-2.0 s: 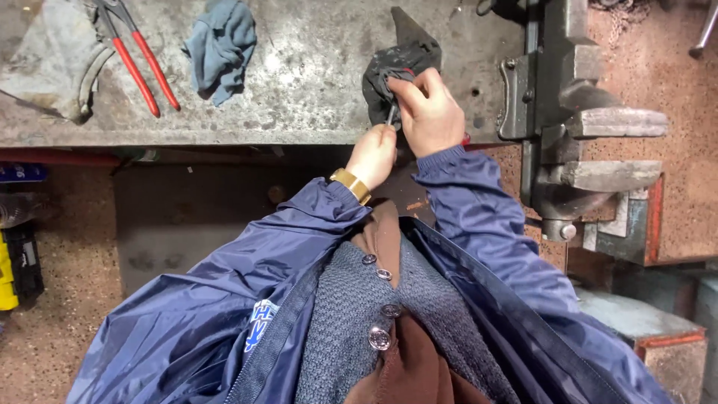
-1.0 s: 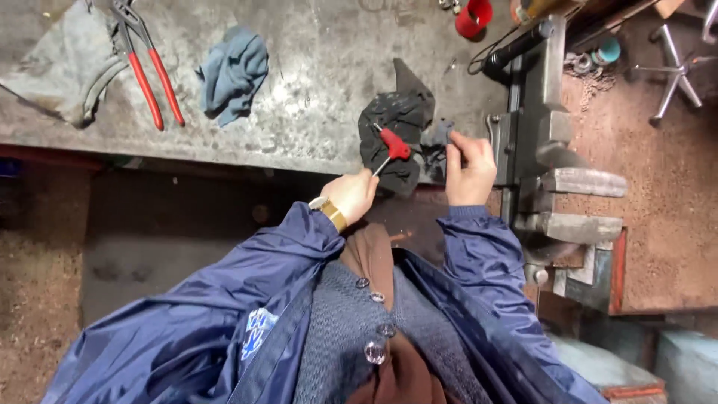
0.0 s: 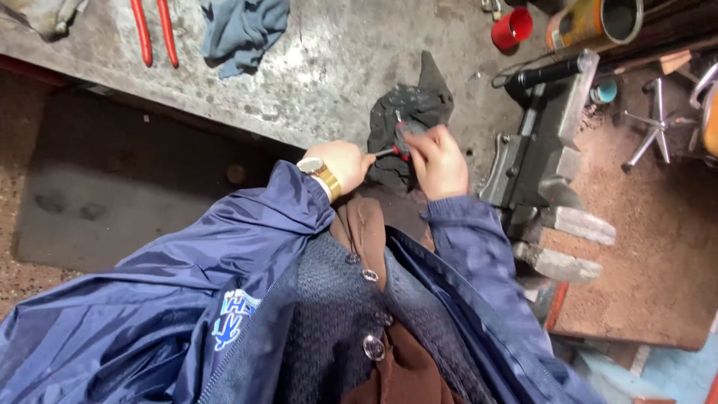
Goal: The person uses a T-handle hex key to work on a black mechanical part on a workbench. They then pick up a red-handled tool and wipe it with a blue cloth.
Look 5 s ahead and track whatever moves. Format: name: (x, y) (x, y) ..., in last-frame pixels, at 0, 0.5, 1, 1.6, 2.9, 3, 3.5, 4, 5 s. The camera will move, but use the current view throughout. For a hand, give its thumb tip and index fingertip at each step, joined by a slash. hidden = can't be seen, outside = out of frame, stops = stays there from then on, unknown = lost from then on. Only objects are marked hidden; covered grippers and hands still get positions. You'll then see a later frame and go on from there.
red T-handle hex key: (397, 150) (395, 146) (399, 145) (392, 143) (301, 46) (260, 14) outside outside outside
small gray rag: (408, 137) (407, 141) (401, 123) (407, 138) (426, 115) (420, 112) (404, 108) stops
blue cloth: (243, 30) (243, 30) (243, 30) (243, 30) (243, 30) (243, 30) (243, 30) (249, 27) outside
left hand: (374, 158)/(352, 167) (375, 152)/(351, 158) (372, 144)/(348, 149) (373, 141)/(343, 139) (261, 91)/(270, 119) (229, 73)/(246, 103) outside/(34, 44) outside outside/(36, 46)
right hand: (411, 146)/(407, 138) (412, 150)/(406, 142) (407, 124)/(404, 119) (408, 146)/(405, 138) (428, 135)/(442, 116) (431, 131)/(444, 113) (238, 41)/(266, 6) (268, 36)/(258, 9) outside

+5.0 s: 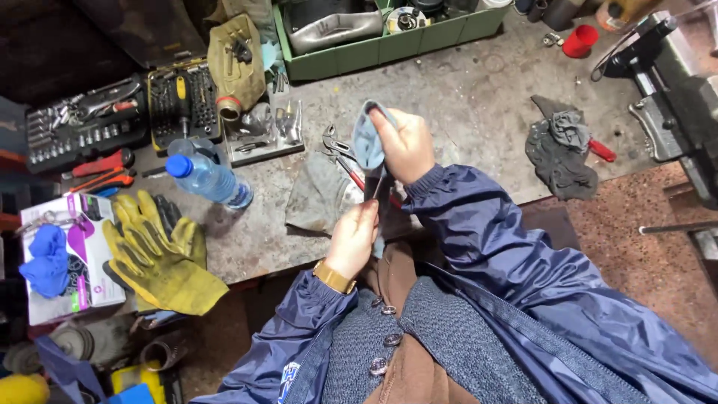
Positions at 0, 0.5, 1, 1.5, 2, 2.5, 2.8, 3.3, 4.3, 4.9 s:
red T-handle hex key: (378, 186) (379, 186) (380, 186) (402, 160) (390, 194) (402, 167) (387, 196) (428, 173) (421, 172) (375, 139)
blue cloth: (369, 140) (367, 156) (399, 139) (458, 112) (391, 153) (422, 137) (391, 159) (436, 140) (445, 138) (371, 178)
left hand: (375, 203)/(376, 231) (367, 198)/(369, 223) (375, 199)/(381, 212) (381, 203)/(380, 224) (384, 203)/(388, 230) (384, 202)/(379, 231) (385, 199)/(382, 229) (406, 216)/(398, 241) (398, 216)/(393, 247) (373, 193)/(373, 225)
right hand: (374, 114)/(373, 135) (360, 171)/(352, 127) (423, 110)/(405, 126) (514, 90)/(477, 89) (389, 150)/(385, 143) (449, 109)/(444, 112) (372, 164)/(369, 141) (468, 107)/(454, 110) (475, 117)/(460, 120) (375, 160)/(370, 157)

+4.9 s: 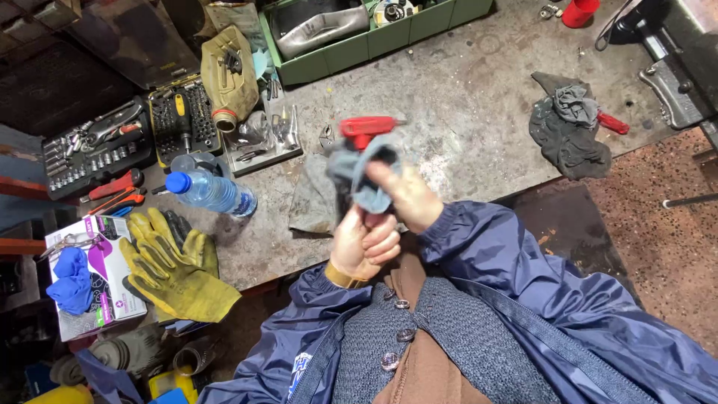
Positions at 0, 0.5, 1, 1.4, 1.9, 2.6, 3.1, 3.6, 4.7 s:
red T-handle hex key: (362, 138) (360, 147) (345, 181) (320, 185) (301, 174) (345, 177) (346, 180) (355, 175) (317, 154)
blue cloth: (362, 177) (361, 177) (370, 203) (385, 224) (449, 201) (390, 144) (387, 156) (401, 157) (447, 152)
left hand: (366, 192)/(368, 225) (311, 170)/(316, 192) (345, 184)/(337, 171) (318, 188)/(313, 171) (304, 183)/(286, 162) (355, 187)/(335, 167) (355, 186)/(342, 165) (364, 184)/(351, 163) (332, 161)/(310, 139)
right hand: (364, 159)/(360, 156) (373, 181)/(388, 169) (376, 214)/(382, 197) (393, 222)/(395, 209) (472, 191)/(465, 178) (383, 136)/(373, 133) (381, 140)/(378, 138) (391, 146)/(386, 140) (444, 120)/(436, 121)

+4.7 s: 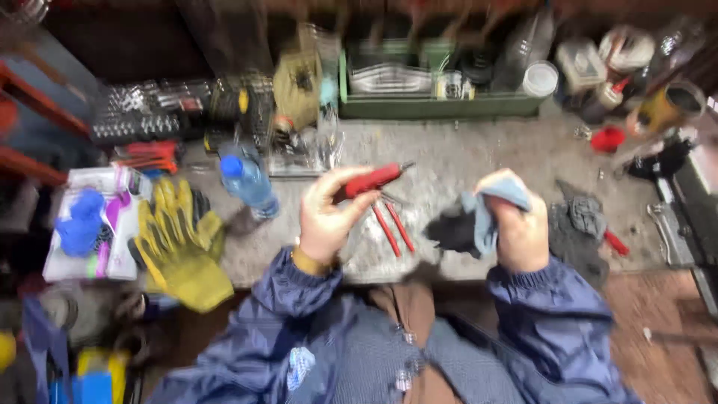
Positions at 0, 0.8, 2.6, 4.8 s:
red T-handle hex key: (372, 183) (453, 131) hidden outside
blue cloth: (480, 218) (489, 180) outside outside
left hand: (383, 193)/(372, 169) (459, 139)/(460, 100) (189, 205)/(210, 204) (172, 225)/(197, 227)
right hand: (486, 191)/(478, 189) (470, 150)/(459, 130) outside outside

